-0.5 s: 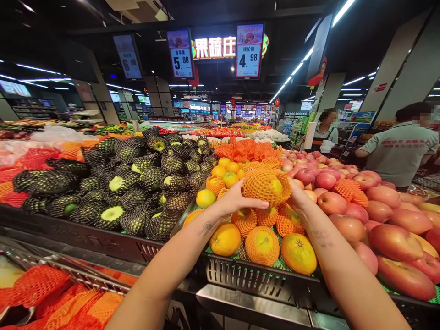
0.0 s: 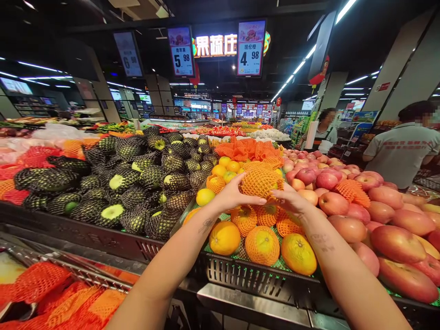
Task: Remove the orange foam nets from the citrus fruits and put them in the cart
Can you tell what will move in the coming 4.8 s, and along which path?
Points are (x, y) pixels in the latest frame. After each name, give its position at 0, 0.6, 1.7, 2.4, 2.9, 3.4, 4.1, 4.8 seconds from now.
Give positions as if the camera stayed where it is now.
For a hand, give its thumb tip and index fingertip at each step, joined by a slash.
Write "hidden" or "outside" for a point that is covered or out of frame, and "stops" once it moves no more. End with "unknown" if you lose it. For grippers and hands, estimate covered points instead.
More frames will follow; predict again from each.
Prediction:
orange in foam net: (261, 183) (261, 179) (260, 185) (271, 175) (273, 176) (272, 176) (223, 186) hidden
green-yellow citrus fruit: (205, 196) (205, 196) (205, 196) (205, 196) (207, 198) (209, 199) (92, 160) (138, 155)
left hand: (267, 203)/(260, 177) (250, 169)/(245, 176) (259, 202)/(261, 167) (215, 175)/(213, 168) unknown
right hand: (266, 192)/(259, 179) (260, 193)/(265, 171) (270, 187)/(261, 171) (262, 181)/(278, 167) (264, 180)/(280, 167) (263, 179)/(279, 167) (216, 198)/(226, 170) unknown

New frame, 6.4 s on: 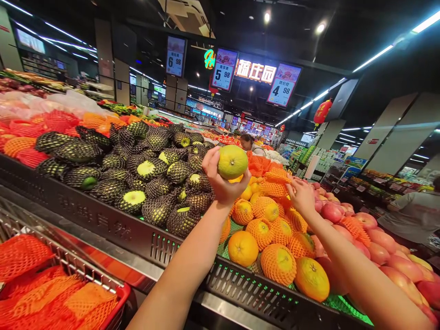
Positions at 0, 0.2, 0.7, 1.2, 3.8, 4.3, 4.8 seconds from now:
green-yellow citrus fruit: (232, 162) (246, 164) (274, 194) (280, 196) (295, 215) stops
orange foam net: (278, 177) (289, 185) (283, 220) (287, 223) (289, 218) (293, 216) (293, 215)
left hand: (243, 166)/(215, 153) (256, 174)/(237, 149) (275, 208)/(270, 182) (270, 207)/(278, 186) (288, 204)/(287, 204) (286, 198)/(285, 195) (288, 203)/(291, 202)
right hand: (288, 185)/(287, 177) (302, 185)/(300, 180) (286, 215)/(284, 211) (289, 214)/(290, 212) (307, 206)/(295, 203) (306, 206)/(303, 208) (319, 202)/(295, 204)

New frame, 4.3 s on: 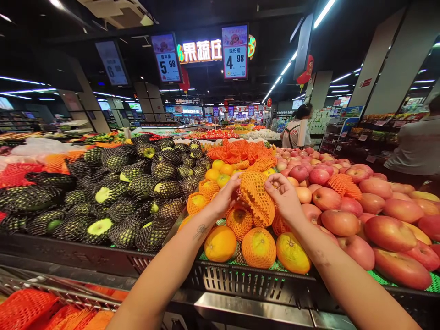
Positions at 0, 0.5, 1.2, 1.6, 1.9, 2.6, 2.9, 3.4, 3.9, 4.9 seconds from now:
green-yellow citrus fruit: (252, 191) (251, 194) (258, 189) (261, 192) (263, 191) (263, 188) (259, 191) (201, 158) (214, 165) (215, 215)
orange foam net: (257, 196) (257, 195) (259, 188) (255, 187) (258, 188) (256, 187) (254, 189) (201, 164) (215, 170) (215, 221)
orange citrus fruit: (220, 244) (220, 244) (220, 244) (220, 244) (220, 244) (220, 244) (220, 244) (220, 244) (220, 244) (238, 239)
left hand: (245, 180)/(250, 175) (244, 184)/(255, 181) (252, 185)/(247, 185) (247, 182)/(242, 186) (249, 200)/(260, 173) (252, 201)/(257, 169) (260, 213)/(259, 169) (218, 170)/(189, 144) (223, 176)/(203, 159) (209, 238)/(218, 210)
right hand: (263, 182)/(268, 184) (278, 173)/(260, 182) (259, 200)/(265, 178) (256, 198)/(255, 184) (259, 192)/(256, 180) (265, 189)/(258, 181) (258, 192)/(254, 184) (250, 194)/(251, 191) (235, 249)/(215, 227) (256, 264)/(232, 227)

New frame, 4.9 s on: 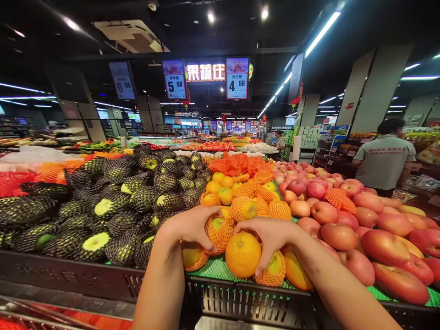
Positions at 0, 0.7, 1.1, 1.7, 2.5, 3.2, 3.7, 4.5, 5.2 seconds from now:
green-yellow citrus fruit: (219, 229) (223, 261) (225, 256) (230, 261) stops
orange foam net: (219, 235) (223, 264) (225, 260) (230, 263) stops
orange citrus fruit: (243, 254) (245, 245) (261, 212) (283, 186) (270, 202) (270, 207) stops
orange foam net: hidden hidden hidden hidden (258, 175) (275, 183) (276, 188) (279, 185) (278, 194)
left hand: (214, 253)/(221, 223) (218, 287)/(234, 257) (220, 283)/(232, 240) (266, 203)/(266, 200) (253, 177)/(251, 167) (279, 186)/(269, 178) (268, 178)/(264, 181) (267, 173)/(268, 177) (273, 182)/(270, 188)
right hand: (262, 280)/(236, 241) (256, 272)/(241, 236) (263, 235)/(255, 199) (270, 189)/(287, 183) (263, 215)/(264, 190) (281, 186)/(277, 181) (284, 192)/(286, 184) (302, 181)/(289, 172) (284, 178)/(277, 182)

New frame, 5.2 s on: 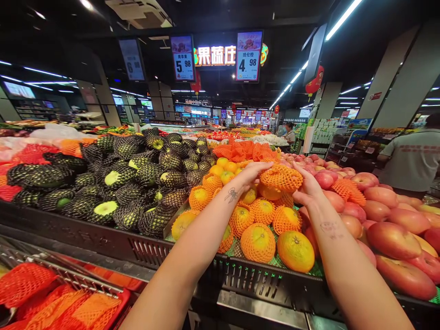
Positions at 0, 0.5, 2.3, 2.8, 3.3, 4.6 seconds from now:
orange citrus fruit: (270, 191) (270, 191) (270, 191) (272, 190) (278, 184) (277, 175)
orange foam net: (281, 178) (279, 178) (275, 181) (274, 188) (279, 180) (277, 174)
left hand: (277, 165)/(273, 171) (272, 162)/(269, 169) (275, 176)/(266, 175) (275, 176)/(261, 175) (274, 167)/(264, 169) (273, 158)/(273, 165)
right hand: (289, 161)/(281, 166) (281, 169)/(279, 168) unknown

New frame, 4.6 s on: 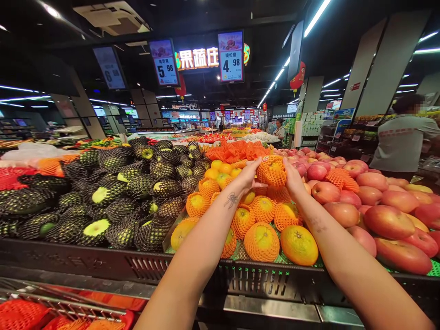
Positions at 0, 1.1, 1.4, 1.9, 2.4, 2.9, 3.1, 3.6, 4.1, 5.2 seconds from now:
orange citrus fruit: (272, 172) (275, 174) (271, 169) (275, 169) (274, 169) (278, 163) (278, 166) (277, 173) (280, 172) (277, 171)
orange foam net: (272, 171) (275, 172) (271, 167) (275, 168) (274, 168) (278, 162) (278, 165) (277, 173) (280, 172) (277, 171)
left hand: (266, 156)/(267, 162) (269, 159)/(271, 165) (264, 157)/(262, 163) (267, 157)/(260, 162) (266, 153)/(255, 164) (269, 160)/(261, 162) (267, 162)/(261, 164) (263, 167)/(260, 166) (272, 166)/(268, 168) (261, 164)/(259, 167)
right hand: (280, 157)/(272, 161) (284, 156)/(274, 162) (268, 170)/(265, 163) (269, 169)/(269, 161) (275, 171)/(271, 163) (294, 157)/(281, 158) (297, 153)/(277, 159) (288, 156)/(278, 162) (291, 158)/(286, 159) (289, 160)/(281, 159)

